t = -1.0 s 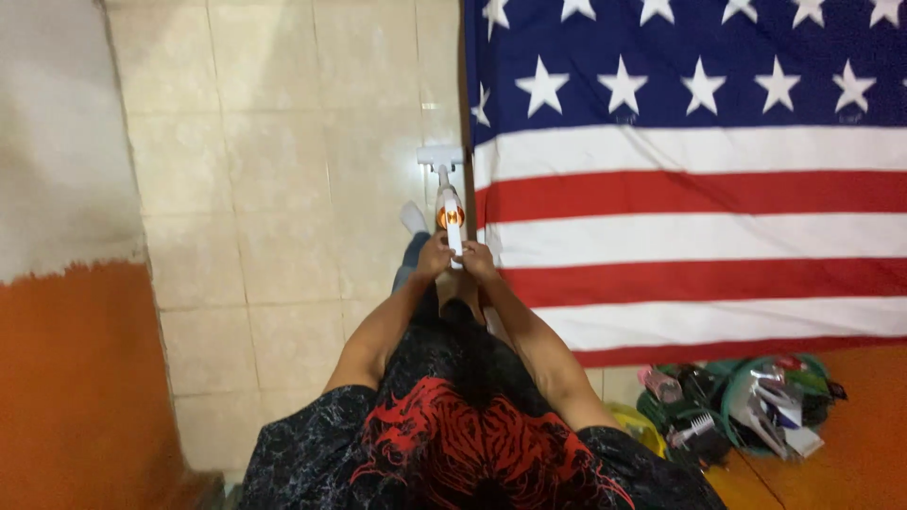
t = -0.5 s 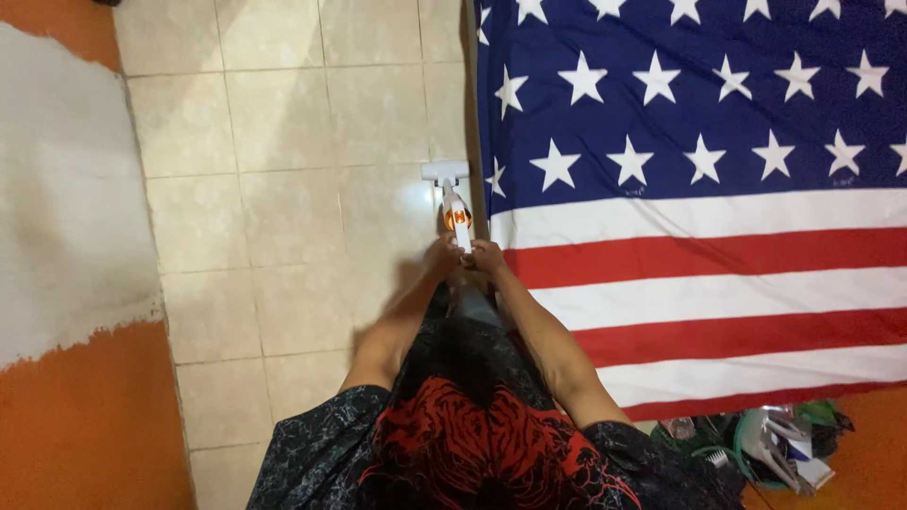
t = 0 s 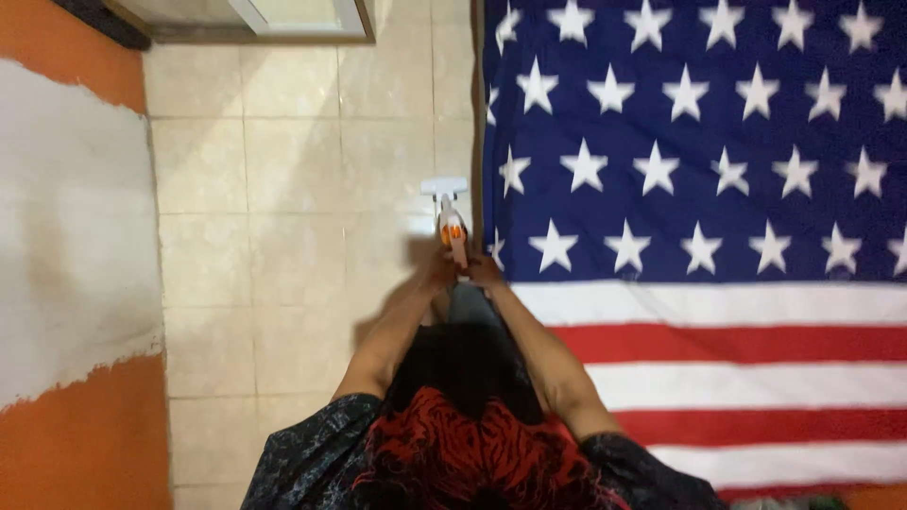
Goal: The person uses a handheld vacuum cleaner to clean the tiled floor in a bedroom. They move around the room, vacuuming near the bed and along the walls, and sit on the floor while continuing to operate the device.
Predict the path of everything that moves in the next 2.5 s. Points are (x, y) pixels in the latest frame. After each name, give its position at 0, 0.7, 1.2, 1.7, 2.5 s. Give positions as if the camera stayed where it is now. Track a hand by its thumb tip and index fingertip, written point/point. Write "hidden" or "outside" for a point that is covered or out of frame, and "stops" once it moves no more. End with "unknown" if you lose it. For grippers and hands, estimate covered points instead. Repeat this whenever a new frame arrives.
white and orange stick vacuum cleaner: (451, 229) (464, 151) (433, 79) (384, 34) (378, 12)
left hand: (464, 254)/(458, 237) (482, 174)/(471, 168) (469, 90)/(459, 97) (425, 19)/(422, 26) (408, 7)/(398, 20)
right hand: (458, 268)/(464, 254) (478, 188)/(477, 177) (467, 103)/(463, 95) (430, 47)/(424, 47) (413, 9)/(408, 10)

